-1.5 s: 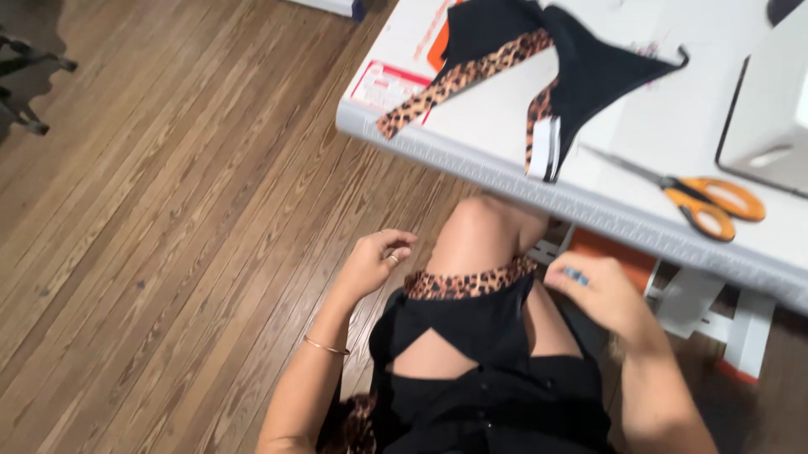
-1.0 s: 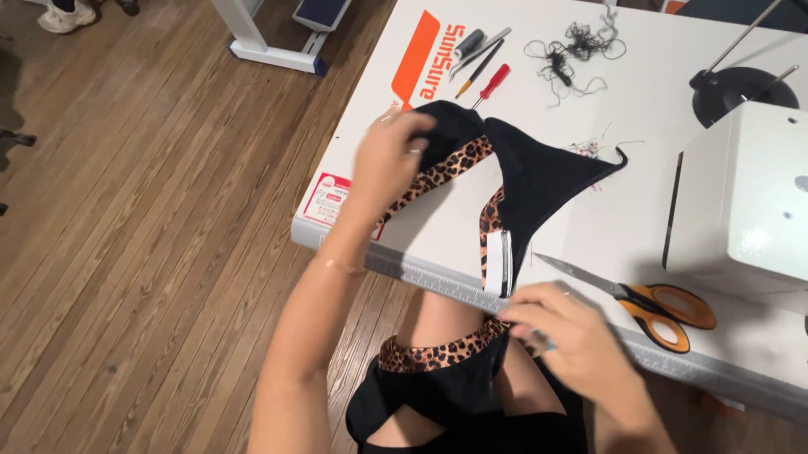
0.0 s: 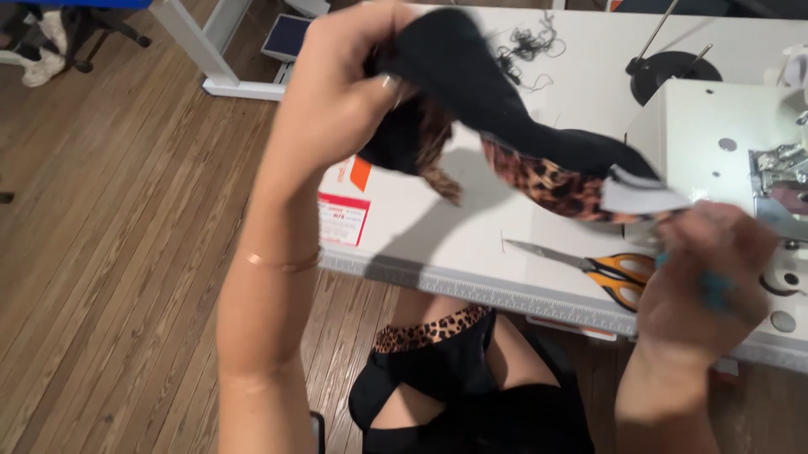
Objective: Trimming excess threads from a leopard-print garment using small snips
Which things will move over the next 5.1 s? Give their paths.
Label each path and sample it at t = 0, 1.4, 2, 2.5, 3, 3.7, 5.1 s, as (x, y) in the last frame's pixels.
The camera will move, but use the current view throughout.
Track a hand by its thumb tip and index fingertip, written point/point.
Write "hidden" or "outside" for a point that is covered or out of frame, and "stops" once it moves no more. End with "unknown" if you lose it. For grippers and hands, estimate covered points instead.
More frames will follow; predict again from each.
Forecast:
black garment with leopard-print band: (505, 126) outside outside outside outside (432, 436) (436, 417)
small blue thread snips: (707, 288) outside outside outside outside outside (649, 444)
left hand: (410, 94)/(440, 63) outside/(419, 437) (351, 452)/outside (314, 448)/outside (278, 410)/(310, 402) (222, 376)/(254, 362) (198, 372)/(216, 357)
right hand: (688, 237)/(691, 218) outside outside outside outside/(491, 440) outside/(522, 434) outside/(599, 413)

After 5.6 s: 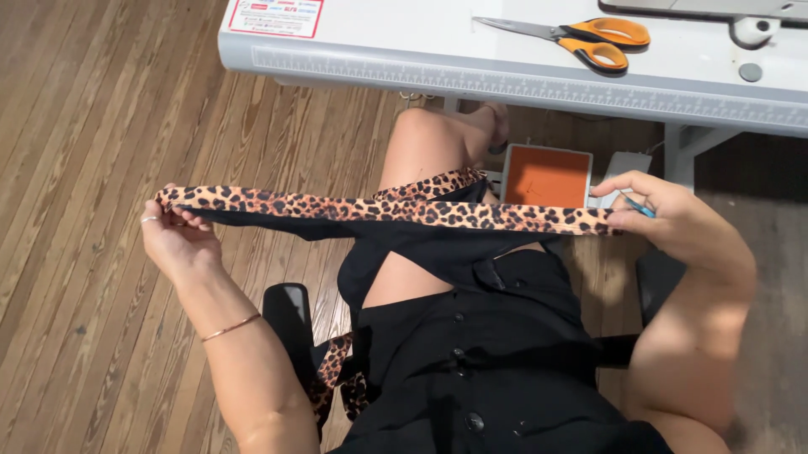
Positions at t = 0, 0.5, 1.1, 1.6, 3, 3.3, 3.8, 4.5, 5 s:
black garment with leopard-print band: (417, 227) (410, 231) (408, 220) (412, 211) (311, 231) (332, 228) (395, 222) (403, 224) (401, 230)
small blue thread snips: (638, 207) (632, 206) (631, 190) (645, 169) (308, 191) (365, 197) (434, 176) (471, 158) (479, 162)
left hand: (154, 204)/(171, 186) (146, 206)/(159, 190) (138, 207)/(158, 193) (152, 201)/(176, 186) (214, 175)/(242, 186) (285, 179)/(300, 171) (373, 236)/(371, 171) (389, 242)/(383, 240) (385, 246)/(379, 248)
right hand: (609, 219)/(594, 198) (594, 218)/(609, 234) (607, 197)/(599, 197) (618, 173)/(616, 168) (278, 217)/(285, 212) (323, 208)/(332, 207) (392, 174)/(400, 173) (421, 147)/(440, 162) (431, 160)/(453, 168)

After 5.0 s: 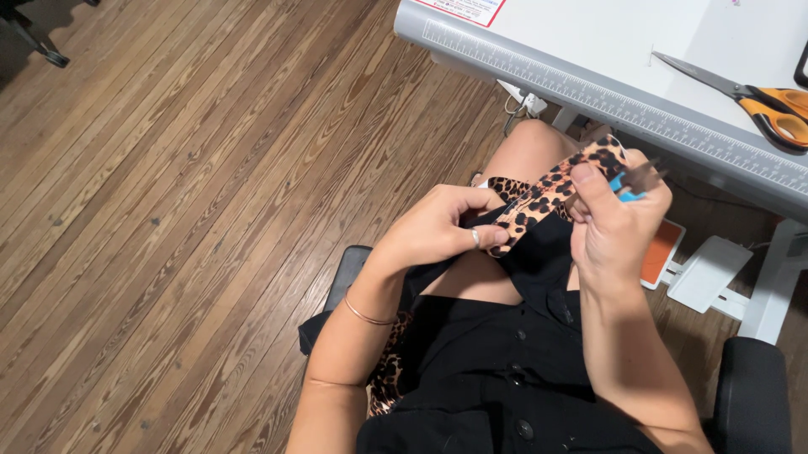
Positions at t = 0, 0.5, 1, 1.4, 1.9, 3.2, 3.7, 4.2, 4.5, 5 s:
black garment with leopard-print band: (524, 224) (494, 224) (500, 226) (500, 231) (501, 234) (545, 253) (551, 255) (569, 278) stops
small blue thread snips: (629, 185) (583, 299) (586, 298) (590, 304) (600, 313) (727, 237) (723, 235) (701, 234) (710, 236) (723, 249)
left hand: (507, 233)/(500, 233) (499, 182)/(485, 172) (502, 182)/(481, 175) (496, 186)/(479, 178) (497, 187)/(475, 181) (513, 258)/(496, 259) (528, 265)/(537, 257) (566, 288)/(564, 287) (560, 286)/(560, 287) (560, 293)/(559, 288)
right hand: (577, 169)/(596, 183) (531, 276)/(535, 297) (541, 274)/(548, 295) (545, 272)/(551, 294) (554, 283)/(562, 304) (671, 219)/(700, 231) (667, 214)/(698, 227) (641, 211)/(674, 228) (650, 214)/(683, 226) (665, 227)/(692, 237)

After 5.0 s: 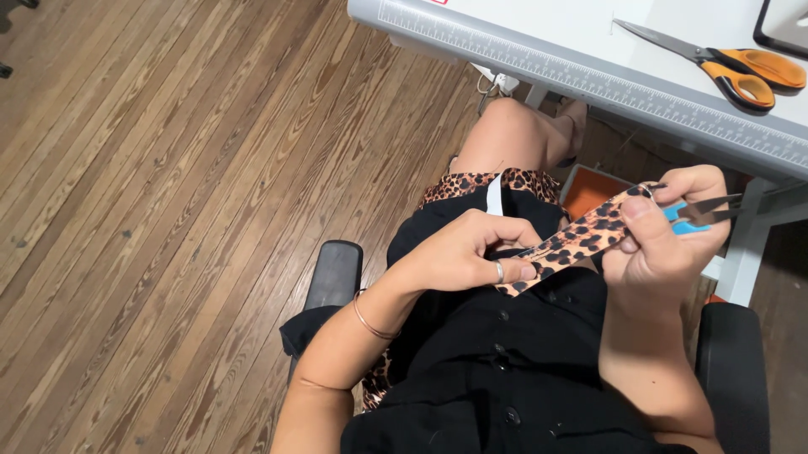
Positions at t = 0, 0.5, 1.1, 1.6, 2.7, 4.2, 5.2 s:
black garment with leopard-print band: (549, 256) (549, 256) (553, 258) (535, 265) (532, 272) (532, 277) (537, 282)
small blue thread snips: (692, 216) (686, 216) (640, 206) (607, 266) (594, 270) (596, 278) (592, 292)
left hand: (536, 274)/(534, 268) (536, 276)/(544, 267) (539, 276)/(546, 273) (541, 282)/(548, 272) (540, 286)/(544, 270) (541, 292)/(539, 278) (544, 297)/(551, 287)
right hand: (634, 198)/(661, 206) (631, 200)/(658, 206) (585, 197)/(619, 188) (587, 269)/(581, 248) (557, 280)/(585, 258) (557, 286)/(586, 272) (567, 296)/(579, 279)

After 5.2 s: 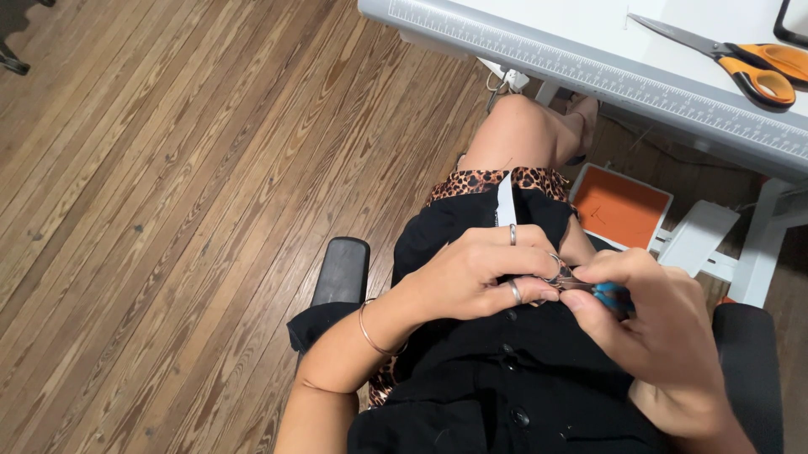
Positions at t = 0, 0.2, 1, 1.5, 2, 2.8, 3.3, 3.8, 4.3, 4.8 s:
black garment with leopard-print band: (543, 280) (541, 278) (544, 276) (539, 275) (537, 289) (501, 282) (509, 293) (510, 301) stops
small blue thread snips: (600, 291) (600, 279) (610, 304) (603, 299) (621, 283) (610, 297) (581, 286) (582, 286) (581, 289) (584, 293)
left hand: (550, 295)/(557, 285) (553, 297)/(554, 283) (548, 292)/(554, 279) (547, 289)/(561, 263) (538, 289)/(551, 289) (501, 281)/(516, 286) (511, 281)/(518, 284) (519, 285)/(521, 290) (521, 291)/(524, 294) (522, 296)/(528, 297)
right hand: (574, 295)/(586, 278) (584, 287)/(594, 267) (587, 260)/(575, 262) (584, 279)/(574, 286) (589, 281)/(574, 285) (572, 280)/(564, 248) (546, 279)/(572, 283) (548, 276)/(583, 285) (546, 288)/(581, 291) (546, 285)/(577, 291)

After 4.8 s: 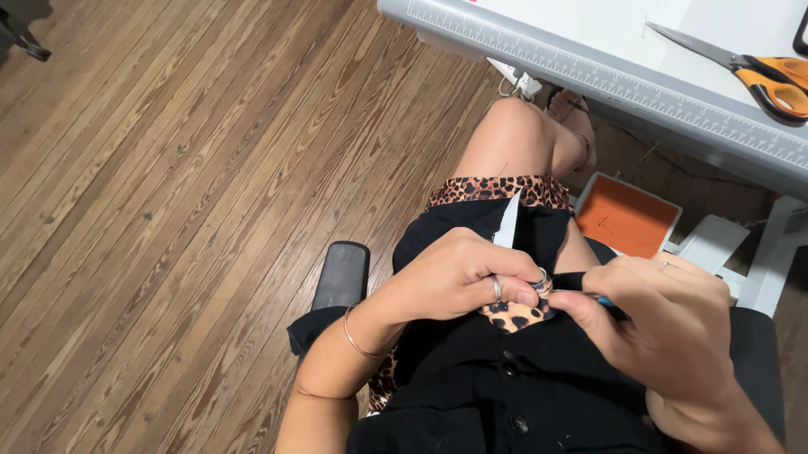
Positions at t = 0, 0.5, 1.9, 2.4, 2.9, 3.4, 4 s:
black garment with leopard-print band: (520, 308) (521, 310) (537, 314) (535, 315) (537, 321) (535, 317) (527, 311)
small blue thread snips: (596, 298) (594, 298) (614, 309) (611, 309) (590, 304) (594, 304) (586, 308)
left hand: (535, 297)/(540, 298) (537, 298)/(541, 301) (547, 306)/(552, 292) (545, 304)/(551, 290) (548, 314)/(553, 301) (554, 320)/(557, 310) (552, 322)/(559, 314)
right hand: (558, 288)/(589, 296) (553, 296)/(585, 293) (565, 305)/(603, 312) (565, 304)/(597, 308) (582, 325)/(589, 280) (572, 307)/(588, 294) (570, 318)/(582, 299)

